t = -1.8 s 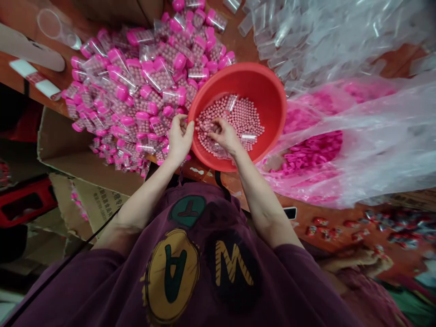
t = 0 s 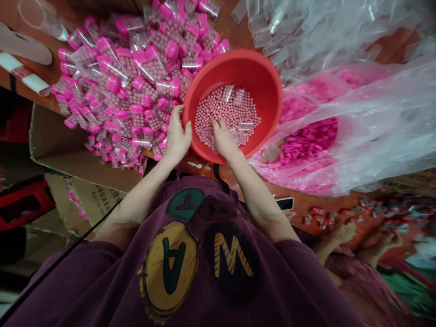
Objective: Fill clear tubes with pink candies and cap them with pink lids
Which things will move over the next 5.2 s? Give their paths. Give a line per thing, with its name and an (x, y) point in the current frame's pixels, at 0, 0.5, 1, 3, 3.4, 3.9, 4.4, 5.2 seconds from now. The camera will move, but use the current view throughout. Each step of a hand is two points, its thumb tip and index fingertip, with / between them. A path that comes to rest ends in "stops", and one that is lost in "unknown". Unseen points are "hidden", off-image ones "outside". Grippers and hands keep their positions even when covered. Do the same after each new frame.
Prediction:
clear plastic tube: hidden hidden (209, 126) (209, 124) (249, 100) (248, 99) (248, 99) hidden
right hand: (213, 133)/(209, 121) (236, 119)/(232, 115) (205, 130)/(203, 118) (205, 130)/(204, 120) (239, 105)/(249, 102) (231, 122)/(236, 114) (233, 124)/(233, 114) (231, 111)/(237, 95)

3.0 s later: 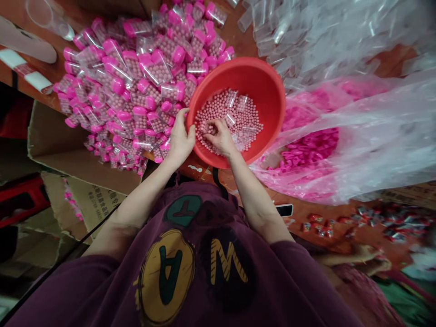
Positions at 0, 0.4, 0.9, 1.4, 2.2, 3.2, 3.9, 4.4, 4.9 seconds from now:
clear plastic tube: (211, 129) (251, 106) (250, 105) (250, 105) hidden hidden hidden hidden hidden
clear plastic tube: hidden hidden hidden hidden (236, 108) (221, 128) (216, 123) (233, 114) (238, 136)
right hand: (207, 134)/(206, 124) (241, 111)/(251, 108) (232, 127)/(237, 119) (234, 129)/(235, 120) (233, 117)/(239, 101) (222, 130)/(219, 122) (213, 127)/(212, 121) (229, 112)/(234, 111) (235, 137)/(231, 132)

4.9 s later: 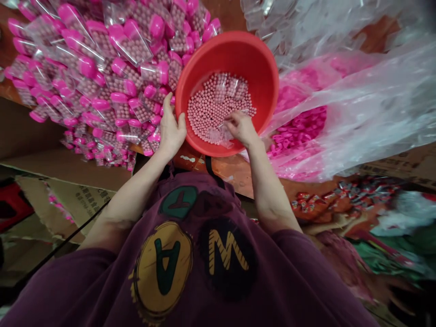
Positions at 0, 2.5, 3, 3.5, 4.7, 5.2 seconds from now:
clear plastic tube: hidden hidden hidden (230, 120) (220, 130) (184, 122)
clear plastic tube: (230, 122) (225, 111) (239, 106) hidden hidden hidden
right hand: (227, 123)/(222, 118) (224, 116)/(217, 113) (231, 110)/(240, 98) (229, 115)/(228, 114) (230, 118)/(223, 125) (223, 117)/(219, 116)

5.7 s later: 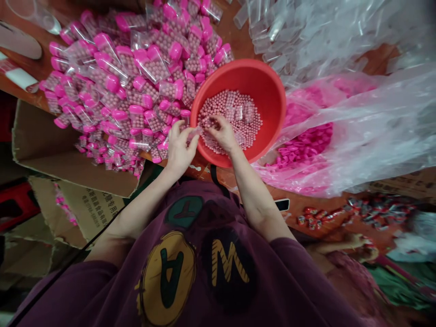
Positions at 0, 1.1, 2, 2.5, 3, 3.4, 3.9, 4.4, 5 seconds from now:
clear plastic tube: (195, 133) (255, 162) (260, 152) (262, 160) (261, 163) (260, 164) (258, 169) (249, 188) (222, 169)
pink lid: hidden hidden (279, 143) (272, 153) (274, 159) (270, 159) (267, 164) (261, 190) (227, 170)
left hand: (197, 135)/(196, 129) (265, 151)/(263, 160) (265, 159)/(260, 162) (269, 164)/(269, 159) (265, 158)/(271, 158) (267, 159)/(268, 160) (272, 169)/(265, 165) (267, 193)/(258, 191) (233, 170)/(228, 167)
right hand: (205, 127)/(206, 118) (279, 155)/(272, 152) (279, 141)/(279, 137) (282, 158)/(271, 147) (287, 166)/(272, 155) (279, 165)/(269, 157) (271, 173)/(262, 169) (284, 158)/(241, 148) (242, 149)/(221, 149)

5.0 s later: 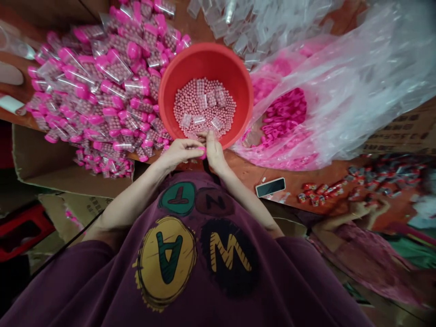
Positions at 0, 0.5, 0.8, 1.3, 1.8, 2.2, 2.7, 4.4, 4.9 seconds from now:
clear plastic tube: hidden hidden (194, 100) (203, 102) (218, 108) (231, 114) (205, 115) (187, 126) (200, 130)
pink lid: hidden hidden hidden hidden hidden hidden (259, 131) hidden (207, 125)
left hand: (205, 150)/(203, 149) (95, 74)/(59, 47) (197, 102)/(195, 97) (205, 100)/(201, 103) (218, 115)/(214, 107) (226, 120)/(231, 106) (204, 115)/(204, 108) (185, 126)/(185, 118) (205, 130)/(202, 125)
right hand: (212, 130)/(197, 136) (213, 124)/(218, 119) (220, 115)/(218, 113) (255, 136)/(252, 135) (245, 139)/(245, 132) (245, 144)/(242, 142) (267, 124)/(250, 128) unknown

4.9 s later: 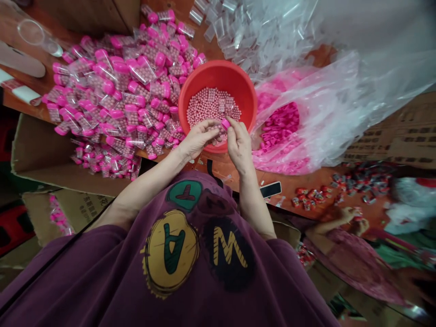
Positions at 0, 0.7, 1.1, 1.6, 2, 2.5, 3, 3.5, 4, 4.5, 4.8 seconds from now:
clear plastic tube: (219, 128) (222, 135) (221, 140) (219, 149) (214, 146) (212, 138) hidden hidden hidden hidden hidden
clear plastic tube: hidden hidden hidden hidden hidden hidden (225, 121) (232, 122) (247, 129) (253, 125) (249, 127)
pink lid: (225, 124) (227, 128) (228, 138) (228, 151) (221, 142) (215, 132) hidden hidden hidden hidden hidden
left hand: (225, 128)/(221, 124) (227, 129)/(225, 126) (232, 136)/(230, 137) (230, 151)/(229, 149) (221, 140)/(219, 141) (227, 130)/(218, 132) (199, 101)/(202, 96) (237, 114)/(234, 112) (254, 123)/(252, 122) (258, 116)/(260, 118) (252, 120)/(257, 119)
right hand: (230, 127)/(223, 116) (233, 132)/(226, 125) (245, 129)/(228, 134) (239, 118)/(214, 117) (233, 127)/(223, 124) (201, 142)/(207, 127) (227, 115)/(234, 108) (232, 127)/(236, 118) (253, 127)/(253, 129) (267, 124)/(266, 117) (267, 122)/(261, 114)

